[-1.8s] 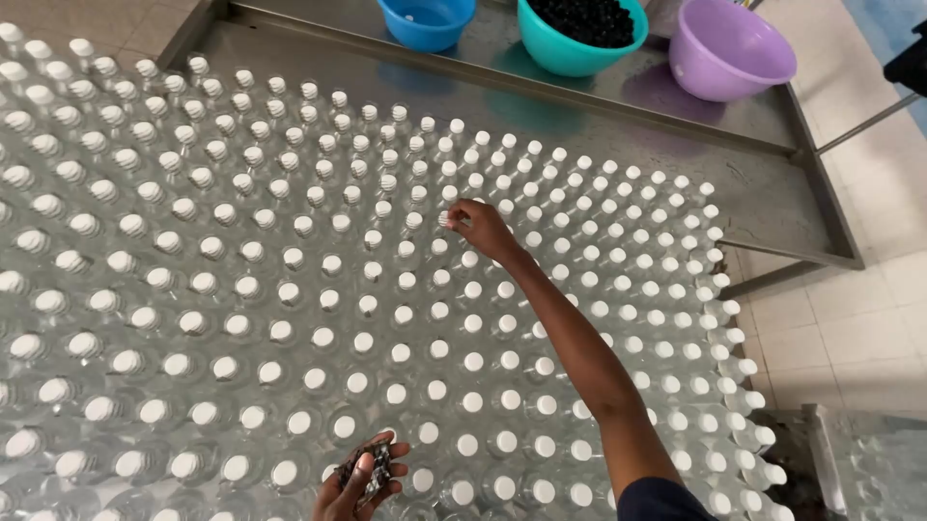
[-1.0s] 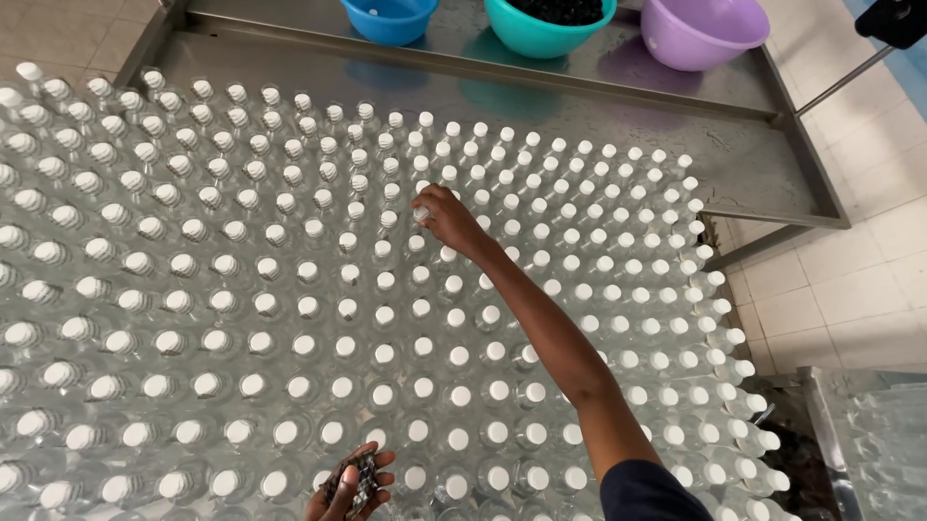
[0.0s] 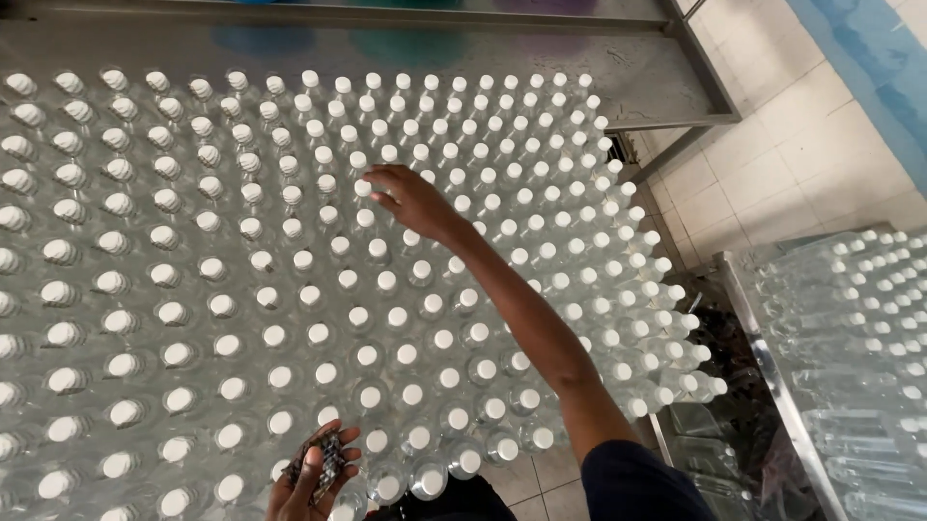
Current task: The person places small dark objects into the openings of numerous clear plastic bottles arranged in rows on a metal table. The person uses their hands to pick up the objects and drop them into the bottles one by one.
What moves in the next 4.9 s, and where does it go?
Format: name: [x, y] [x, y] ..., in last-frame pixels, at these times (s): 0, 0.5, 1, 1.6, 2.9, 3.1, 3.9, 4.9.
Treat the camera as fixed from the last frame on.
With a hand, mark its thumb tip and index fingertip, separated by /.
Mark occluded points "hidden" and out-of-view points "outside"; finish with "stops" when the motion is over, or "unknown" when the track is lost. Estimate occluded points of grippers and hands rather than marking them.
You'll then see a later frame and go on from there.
bunch of dark plastic cap seals: [322, 460] [315, 493] outside outside [425, 504] [465, 489] [499, 510] [413, 517]
left hand: [313, 450]/[335, 428] [307, 487]/[332, 457] outside/[322, 491] outside/[322, 514] [424, 491]/[446, 472] [465, 477]/[480, 458] [495, 504]/[494, 474] [404, 512]/[411, 480]
right hand: [374, 196]/[362, 177] [555, 266]/[566, 233] [524, 290]/[522, 259] [465, 420]/[456, 378] [703, 447]/[704, 438] [713, 431]/[708, 415] [648, 273]/[657, 232] [596, 264]/[601, 232]

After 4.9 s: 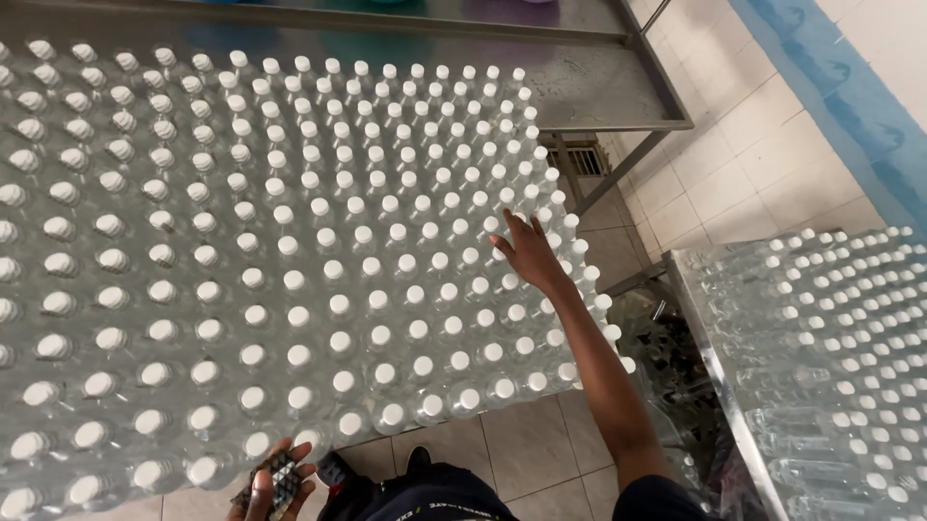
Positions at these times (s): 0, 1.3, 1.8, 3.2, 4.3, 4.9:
bunch of dark plastic cap seals: [277, 479] [220, 426] [222, 403] [194, 432] [201, 375] [199, 436]
printed plastic cap seal: hidden hidden [228, 363] [222, 125] hidden hidden
printed plastic cap seal: hidden hidden hidden hidden [178, 304] [215, 94]
left hand: [262, 471]/[285, 445] [217, 415]/[267, 392] [228, 388]/[266, 376] [182, 422]/[216, 400] [196, 364]/[230, 346] [185, 427]/[218, 406]
right hand: [492, 236]/[504, 209] [235, 427]/[212, 398] [230, 371]/[226, 355] [221, 137]/[205, 114] [181, 305]/[176, 296] [212, 87]/[200, 85]

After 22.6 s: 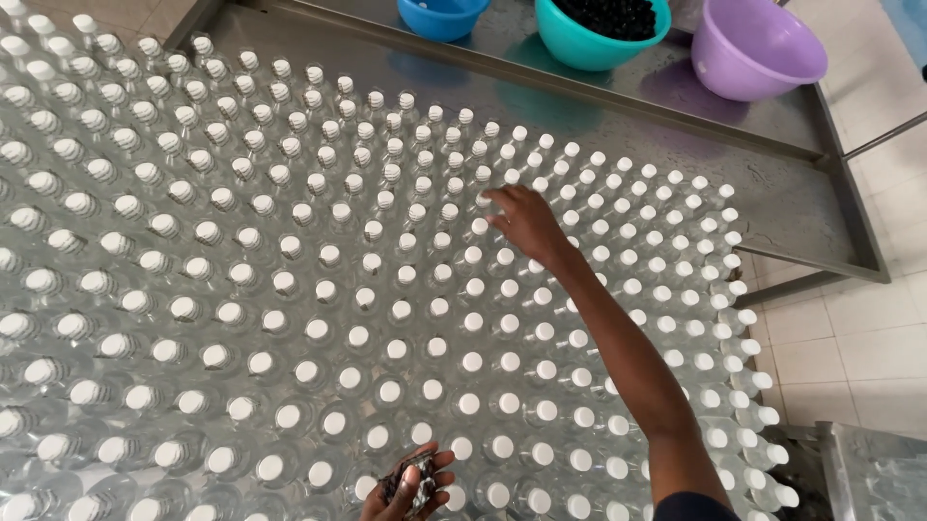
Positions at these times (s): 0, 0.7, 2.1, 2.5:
bunch of dark plastic cap seals: [413, 478] [440, 491] [396, 493] [391, 495]
printed plastic cap seal: hidden [460, 468] [478, 223] [476, 226]
left hand: [411, 464]/[429, 449] [458, 486]/[477, 463] [394, 479]/[415, 460] [390, 478]/[410, 461]
right hand: [489, 219]/[483, 195] [463, 483]/[456, 464] [478, 232]/[473, 208] [494, 201]/[477, 185]

